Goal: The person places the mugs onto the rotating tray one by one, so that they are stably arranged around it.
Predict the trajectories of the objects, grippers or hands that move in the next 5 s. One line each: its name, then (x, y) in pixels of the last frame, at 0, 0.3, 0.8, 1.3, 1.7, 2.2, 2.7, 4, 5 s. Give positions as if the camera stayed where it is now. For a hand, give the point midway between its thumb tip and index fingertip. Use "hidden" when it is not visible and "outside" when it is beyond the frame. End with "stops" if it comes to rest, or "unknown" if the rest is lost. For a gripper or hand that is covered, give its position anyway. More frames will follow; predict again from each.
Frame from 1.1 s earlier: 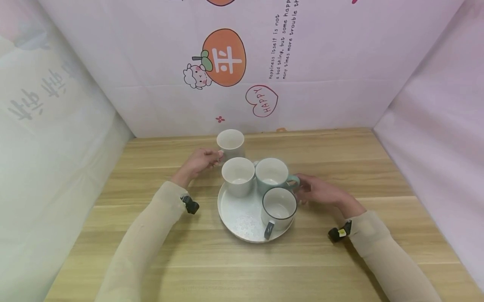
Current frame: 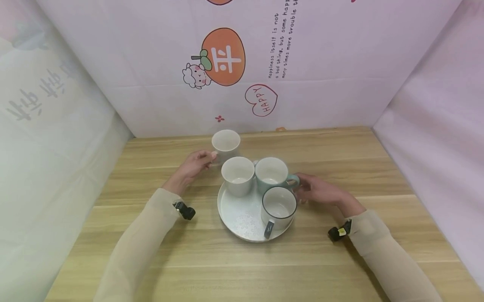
white ceramic mug: (227, 146) (223, 147) (220, 148) (211, 148) (207, 150) (202, 153) (200, 160) (224, 183) (238, 196)
left hand: (220, 157) (216, 158) (212, 160) (203, 161) (198, 164) (190, 170) (186, 178) (203, 203) (218, 213)

